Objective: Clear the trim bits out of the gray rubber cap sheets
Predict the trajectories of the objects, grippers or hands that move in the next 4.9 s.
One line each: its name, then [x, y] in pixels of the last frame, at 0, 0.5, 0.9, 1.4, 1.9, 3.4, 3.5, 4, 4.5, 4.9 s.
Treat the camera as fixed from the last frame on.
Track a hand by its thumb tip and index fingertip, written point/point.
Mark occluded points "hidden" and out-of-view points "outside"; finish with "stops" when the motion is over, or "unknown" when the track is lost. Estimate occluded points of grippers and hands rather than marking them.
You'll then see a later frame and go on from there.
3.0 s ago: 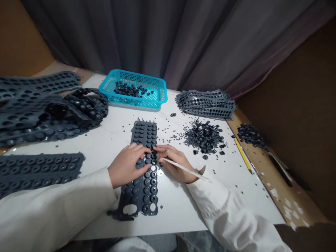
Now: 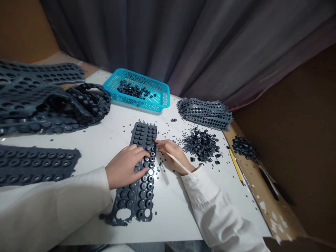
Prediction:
thin white stick tool: [180, 164] [182, 148] [180, 150] [181, 145] [179, 149] [177, 136] [175, 139] [174, 132] [174, 133] [176, 135]
right hand: [160, 150]/[156, 151] [161, 144]/[158, 142] [160, 144]/[157, 144] [162, 139]/[159, 137] [160, 141]/[157, 141] [160, 131]/[157, 131] [161, 129]/[158, 129] [155, 130]/[153, 129] [155, 130]/[153, 129] [161, 126]/[158, 124]

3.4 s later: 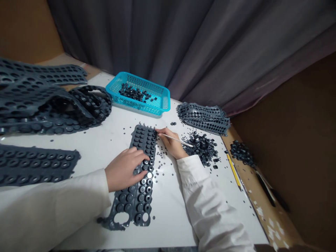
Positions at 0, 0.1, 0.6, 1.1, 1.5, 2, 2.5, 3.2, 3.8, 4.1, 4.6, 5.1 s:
thin white stick tool: [176, 140] [175, 142] [173, 136] [174, 136] [176, 138] [174, 140] [176, 142] [179, 150] [175, 152] [177, 149] [177, 153] [177, 156]
right hand: [160, 134]/[157, 134] [161, 132]/[158, 132] [155, 134]/[153, 132] [155, 134]/[153, 132] [161, 129]/[158, 127] [155, 137]/[152, 136] [157, 138]/[154, 137] [160, 141]/[156, 138] [154, 147]/[151, 147] [156, 146]/[153, 145] [161, 142]/[156, 140] [155, 151]/[151, 150]

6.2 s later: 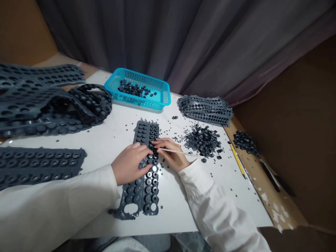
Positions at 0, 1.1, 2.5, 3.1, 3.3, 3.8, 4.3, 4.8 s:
thin white stick tool: [182, 153] [173, 174] [179, 165] [192, 158] [182, 163] [177, 178] [180, 168] [176, 180]
left hand: [151, 163]/[153, 156] [151, 164]/[153, 156] [147, 150]/[151, 144] [147, 151]/[149, 146] [147, 152]/[148, 150] stops
right hand: [158, 150]/[155, 149] [160, 147]/[155, 145] [157, 155]/[154, 153] [167, 147]/[165, 146] [159, 157]/[157, 156] [160, 152]/[156, 151] [158, 160]/[155, 158] [155, 158]/[151, 156]

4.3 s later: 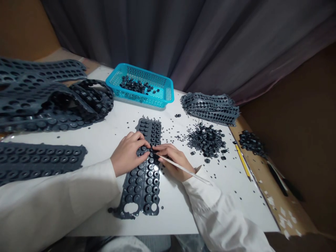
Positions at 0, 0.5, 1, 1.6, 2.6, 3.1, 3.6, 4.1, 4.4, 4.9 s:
thin white stick tool: [183, 169] [178, 181] [193, 167] [186, 172] [188, 173] [187, 182] [191, 179] [188, 178] [187, 188] [192, 174]
left hand: [148, 151]/[149, 148] [148, 151]/[149, 147] [148, 151]/[150, 147] [149, 154]/[149, 153] [150, 154]/[150, 152] [149, 154]/[150, 152] [149, 156]/[150, 154] [149, 160]/[150, 157] stops
right hand: [159, 159]/[156, 157] [157, 157]/[153, 155] [166, 156]/[163, 154] [161, 165]/[157, 162] [165, 159]/[161, 157] [160, 171]/[156, 169] [164, 168]/[161, 165] [161, 171]/[158, 168] [158, 171]/[156, 169] [171, 157]/[167, 154]

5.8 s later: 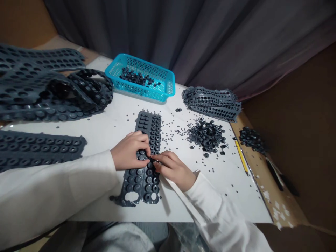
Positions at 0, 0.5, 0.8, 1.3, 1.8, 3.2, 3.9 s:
thin white stick tool: [181, 195] [175, 209] [181, 183] [193, 180] [193, 181] [193, 193] [185, 224]
left hand: [149, 159]/[149, 157] [149, 158]/[150, 156] [150, 159]/[149, 156] [149, 164]/[150, 162] [149, 164]/[150, 162] [148, 169]/[148, 167] [148, 167]/[148, 166]
right hand: [157, 169]/[153, 168] [157, 166]/[151, 167] [165, 154]/[159, 152] [162, 175]/[158, 173] [163, 174]/[159, 171] [161, 181]/[157, 179] [159, 173]/[154, 174]

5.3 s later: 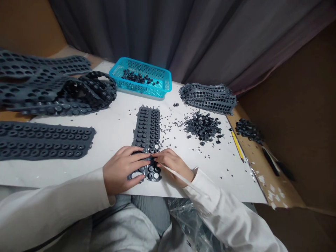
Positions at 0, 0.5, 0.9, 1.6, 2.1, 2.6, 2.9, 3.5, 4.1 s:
thin white stick tool: [186, 182] [172, 200] [188, 164] [186, 170] [184, 191] [213, 157] [188, 168] [187, 188] [176, 203]
left hand: [143, 173]/[150, 164] [142, 173]/[150, 163] [141, 172]/[150, 164] [144, 160]/[150, 155] [144, 160]/[151, 155] [143, 160]/[149, 157] [144, 169]/[149, 168] [144, 170]/[148, 170] [144, 170]/[148, 171]
right hand: [158, 165]/[154, 164] [156, 161]/[153, 161] [173, 145]/[169, 142] [160, 164]/[157, 162] [158, 163]/[153, 161] [191, 137]/[189, 134] [162, 164]/[159, 162] [158, 172]/[156, 170] [161, 160]/[156, 161]

